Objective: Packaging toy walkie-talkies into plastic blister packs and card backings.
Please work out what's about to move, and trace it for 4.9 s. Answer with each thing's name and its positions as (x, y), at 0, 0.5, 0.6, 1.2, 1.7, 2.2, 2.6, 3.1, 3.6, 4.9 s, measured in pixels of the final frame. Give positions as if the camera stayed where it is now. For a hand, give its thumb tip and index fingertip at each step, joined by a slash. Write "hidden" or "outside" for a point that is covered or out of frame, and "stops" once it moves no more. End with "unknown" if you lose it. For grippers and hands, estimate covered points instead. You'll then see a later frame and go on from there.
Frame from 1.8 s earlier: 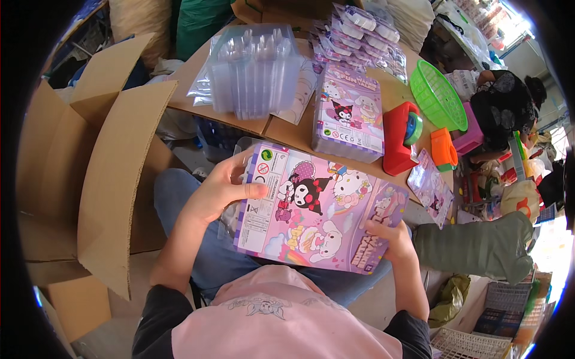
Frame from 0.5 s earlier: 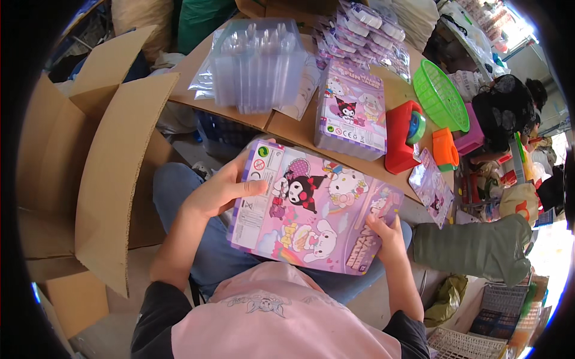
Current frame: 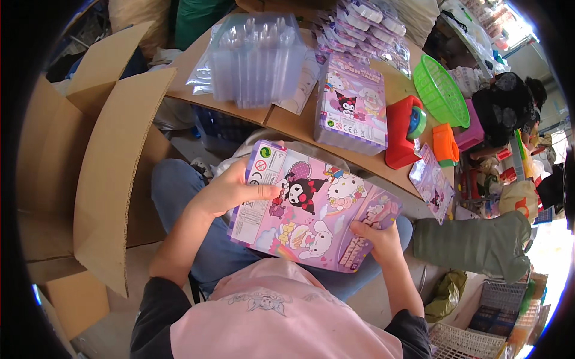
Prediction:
pink walkie-talkie blister package: (312, 208) (314, 229) (321, 216) (292, 129) (325, 146) (289, 128) (294, 125) (272, 119) (290, 125) (270, 129)
left hand: (278, 194)/(282, 153) (303, 222)/(319, 204) (302, 199)/(308, 198) (245, 114)/(265, 110) (282, 126)/(314, 128) (225, 117)/(242, 109) (225, 111)/(241, 103) (201, 117)/(222, 105) (213, 125)/(235, 108) (195, 124)/(217, 109)
right hand: (353, 227)/(358, 203) (354, 226)/(357, 206) (387, 193)/(384, 173) (408, 168)/(410, 167) (315, 190)/(325, 168) (374, 182)/(377, 184) (416, 146)/(415, 149) (406, 176)/(404, 180) (377, 159)/(368, 163) (332, 190)/(334, 160)

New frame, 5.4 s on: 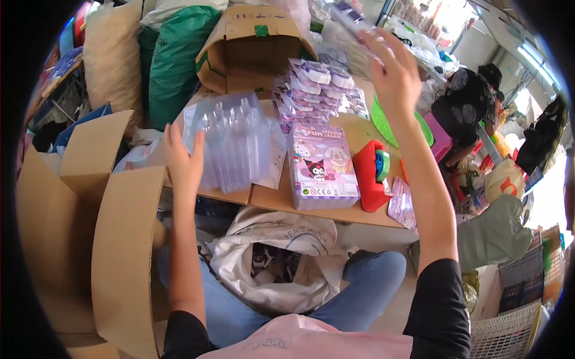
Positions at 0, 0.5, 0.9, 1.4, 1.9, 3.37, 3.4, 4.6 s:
pink walkie-talkie blister package: (355, 25) (316, 65) (326, 65) stops
clear plastic blister shell: (230, 135) (230, 135) (230, 135) (228, 130) (253, 156) (252, 215) (252, 216) (284, 251)
left hand: (202, 137)/(178, 127) (201, 139)/(195, 129) (205, 141)/(196, 132) (198, 133)/(195, 117) (211, 126)/(211, 124) (220, 242)/(220, 208) (220, 238)/(220, 207) (244, 254)/(244, 238)
right hand: (377, 60)/(366, 40) (333, 79)/(316, 64) (333, 111)/(330, 88) (305, 204)/(312, 174) (300, 242)/(296, 235) (273, 263)/(265, 251) (275, 267)/(266, 254) (314, 280)/(309, 256)

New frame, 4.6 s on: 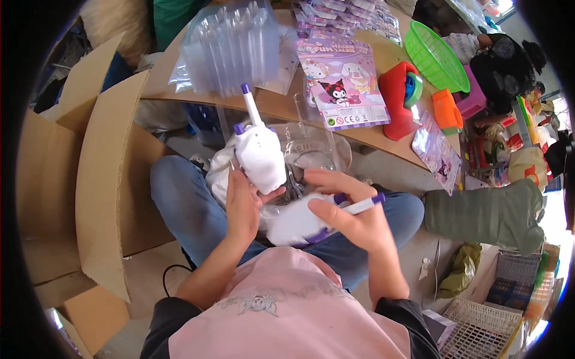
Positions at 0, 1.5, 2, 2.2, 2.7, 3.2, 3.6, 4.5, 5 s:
clear plastic blister shell: (283, 166) (261, 168) (291, 186) (284, 187) (262, 202) (259, 141) (283, 150) (293, 160) (333, 172)
white and purple toy walkie-talkie: (261, 154) (231, 186) (247, 193) (244, 192) (234, 195) (229, 122) hidden hidden hidden
white and purple toy walkie-talkie: (305, 220) (275, 198) (287, 220) (283, 219) (254, 233) (231, 165) hidden hidden hidden
pink cartoon backing card: (342, 83) (396, 54) (365, 78) (344, 100) (347, 159) (335, 142) (308, 150) (302, 159) (336, 171)
left hand: (236, 168)/(241, 151) (229, 190)/(222, 152) (244, 202)/(250, 157) (240, 204)/(248, 158) (230, 205)/(253, 169) (197, 148)/(207, 121) (245, 158)/(226, 125) (226, 128)/(239, 126) (251, 161)/(260, 139)
right hand: (315, 208)/(313, 175) (420, 79)/(428, 71) (394, 108)/(402, 95) (378, 127)/(383, 109) (401, 146)/(394, 123) (389, 161)/(389, 147) (373, 175)/(373, 153) (377, 203)/(366, 172) (380, 188)/(390, 148)

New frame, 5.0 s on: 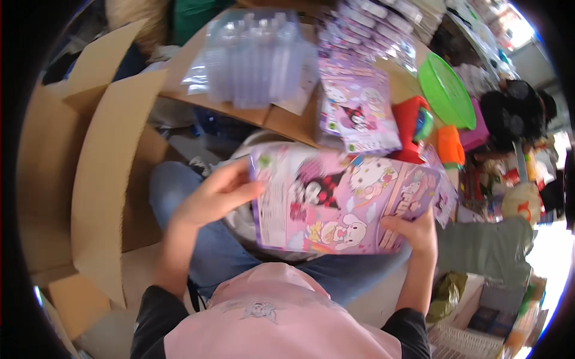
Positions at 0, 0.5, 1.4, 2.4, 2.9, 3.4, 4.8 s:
clear plastic blister shell: (337, 202) (340, 222) (304, 139) (305, 126) (303, 133) (301, 124) (295, 143)
pink cartoon backing card: (341, 203) (344, 221) (304, 138) (306, 122) (304, 129) (302, 120) (297, 139)
left hand: (263, 189)/(271, 164) (312, 199)/(320, 203) (249, 138)/(263, 129) (261, 155)/(279, 148) (260, 154)/(281, 155) (259, 161)/(278, 153) (221, 155)/(238, 156)
right hand: (381, 223)/(394, 184) (397, 184)/(391, 157) (418, 176)/(416, 174) (295, 173)/(295, 188) (291, 174)/(288, 186) (282, 180)/(300, 187) (388, 171)/(400, 137)

